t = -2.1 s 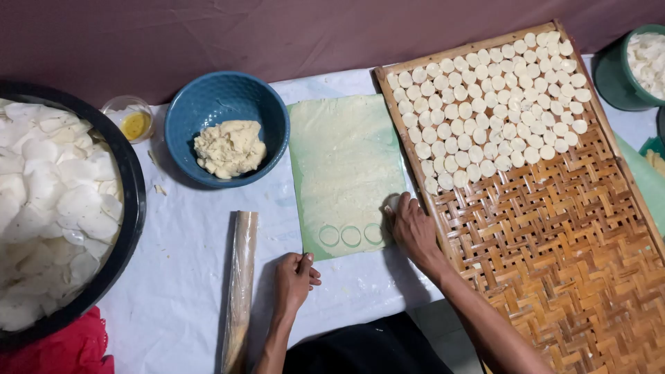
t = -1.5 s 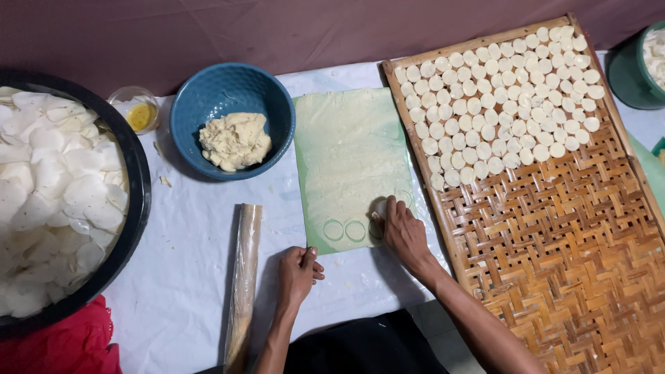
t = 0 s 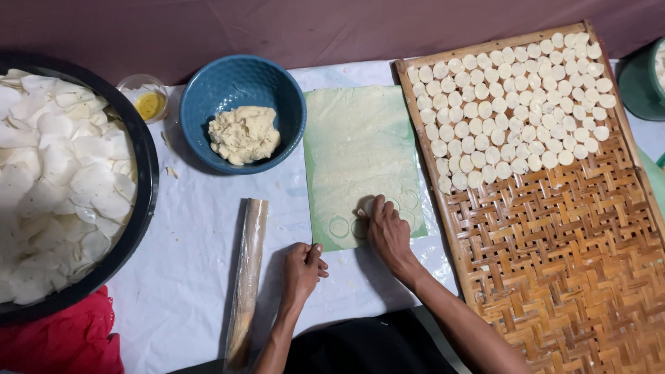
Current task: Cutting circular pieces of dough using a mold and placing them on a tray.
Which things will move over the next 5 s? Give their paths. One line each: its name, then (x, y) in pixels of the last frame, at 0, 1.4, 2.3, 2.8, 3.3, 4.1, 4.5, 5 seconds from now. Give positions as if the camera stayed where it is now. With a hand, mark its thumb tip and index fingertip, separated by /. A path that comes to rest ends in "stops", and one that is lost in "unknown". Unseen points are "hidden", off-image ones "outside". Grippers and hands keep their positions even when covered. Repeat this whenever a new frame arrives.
small translucent round dough mold: (369, 207) (347, 206) (324, 205) (320, 185) (320, 183) (344, 190) (344, 189) (368, 176)
right hand: (365, 214)/(380, 198) (352, 215)/(359, 197) (320, 213)/(335, 194) (315, 193)/(327, 178) (316, 189)/(332, 174) (343, 195)/(352, 185) (339, 193)/(354, 184) (361, 180)/(376, 177)

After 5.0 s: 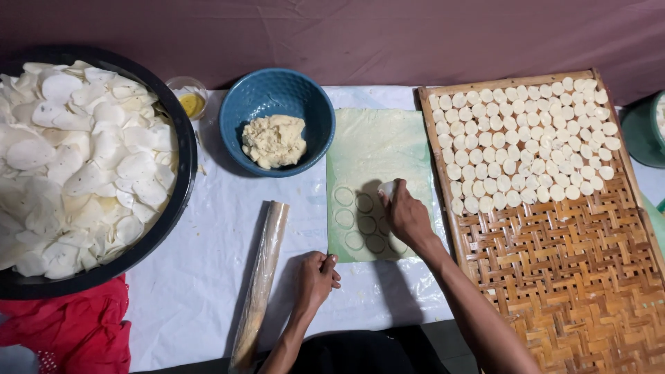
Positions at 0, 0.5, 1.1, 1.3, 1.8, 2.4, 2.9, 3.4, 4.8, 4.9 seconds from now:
small translucent round dough mold: (388, 190) (385, 202) (384, 205) (417, 201) (404, 203) (403, 203) (425, 209) (417, 207) (408, 187) (408, 188)
left hand: (335, 260)/(335, 268) (336, 261)/(334, 270) (336, 261)/(334, 271) (335, 261)/(334, 270) (335, 261)/(334, 268) (335, 262)/(334, 271) (325, 267)/(325, 276) stops
right hand: (381, 193)/(395, 192) (377, 203)/(393, 201) (377, 208)/(392, 203) (413, 202)/(424, 200) (397, 203)/(413, 204) (394, 205)/(411, 203) (418, 211)/(432, 209) (410, 207)/(425, 206) (402, 186)/(421, 185) (400, 188)/(418, 190)

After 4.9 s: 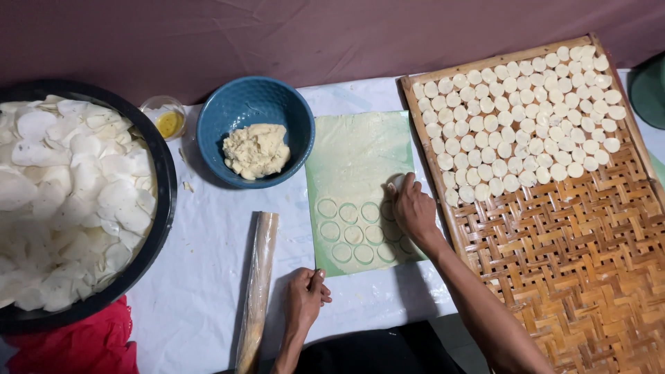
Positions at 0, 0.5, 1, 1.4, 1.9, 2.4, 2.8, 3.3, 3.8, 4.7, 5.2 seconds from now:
small translucent round dough mold: (398, 184) (382, 188) (382, 191) (360, 192) (360, 192) (340, 191) (341, 190) (321, 184) (322, 183) (317, 202) (339, 191)
green sheet with rolled dough: (365, 191) (365, 191) (365, 192) (364, 192) (365, 192) (363, 190) (363, 191) (361, 190) (361, 190) (365, 225) (364, 226)
left hand: (322, 274)/(323, 284) (324, 273)/(323, 283) (325, 275)/(326, 284) (324, 274)/(325, 283) (324, 275)/(325, 285) (323, 273)/(324, 283) (324, 275)/(325, 284) (323, 273)/(324, 282) (323, 275)/(325, 286) (326, 291)/(328, 300) (327, 291)/(329, 298)
right hand: (389, 185)/(408, 185) (374, 191)/(392, 189) (378, 196)/(393, 188) (352, 196)/(370, 193) (354, 195)/(369, 192) (336, 194)/(350, 187) (338, 192)/(352, 186) (315, 187)/(332, 182) (315, 187)/(333, 184) (309, 205)/(328, 198) (331, 196)/(346, 189)

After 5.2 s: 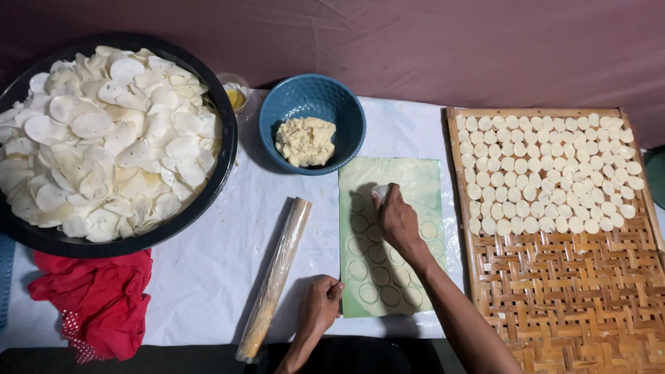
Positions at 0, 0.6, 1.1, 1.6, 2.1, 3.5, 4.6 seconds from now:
small translucent round dough mold: (381, 193) (375, 210) (408, 205) (395, 216) (406, 215) (463, 223) (423, 200)
left hand: (342, 288)/(342, 295) (345, 290)/(344, 298) (344, 293)/(343, 298) (346, 293)/(344, 298) (344, 292)/(344, 296) (346, 257)/(345, 261) (346, 257)/(345, 262)
right hand: (373, 196)/(387, 194) (370, 212)/(386, 209) (402, 205)/(413, 206) (388, 219)/(404, 215) (401, 217)/(412, 218) (458, 219)/(468, 228) (417, 200)/(432, 201)

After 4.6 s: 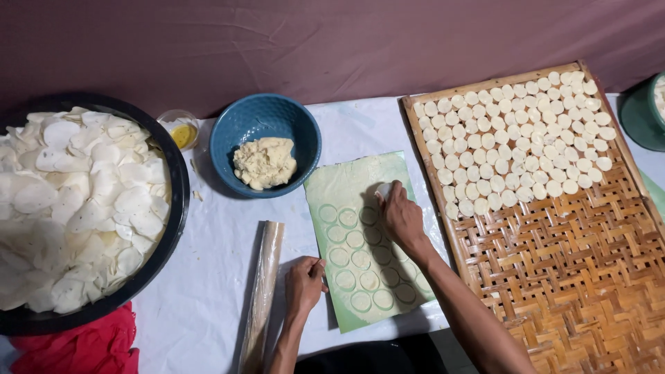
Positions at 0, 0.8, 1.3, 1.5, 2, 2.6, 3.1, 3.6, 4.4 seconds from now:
small translucent round dough mold: (384, 191) (375, 193) (354, 194) (354, 193) (338, 196) (337, 197) (315, 192) (336, 175) (332, 176)
right hand: (378, 193)/(393, 190) (369, 195)/(385, 195) (352, 197)/(365, 193) (353, 197)/(366, 192) (332, 200)/(350, 196) (331, 201)/(349, 200) (311, 198)/(325, 190) (328, 179)/(344, 174) (326, 178)/(341, 177)

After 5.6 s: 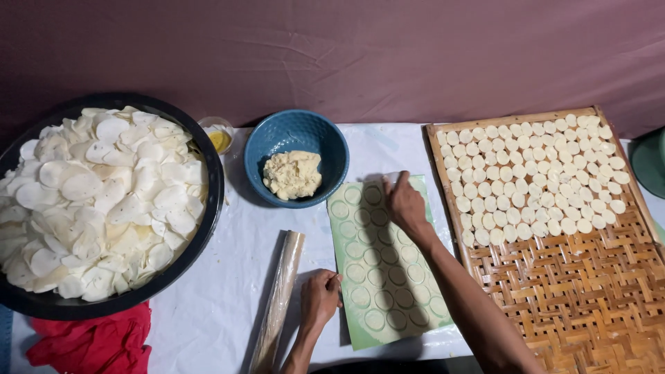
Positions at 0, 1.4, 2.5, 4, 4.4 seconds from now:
small translucent round dough mold: (392, 181) (409, 188) (455, 191) (410, 169) (403, 152)
right hand: (384, 180)/(396, 184) (403, 187)/(414, 192) (451, 186)/(459, 197) (401, 167)/(416, 173) (399, 159)/(429, 141)

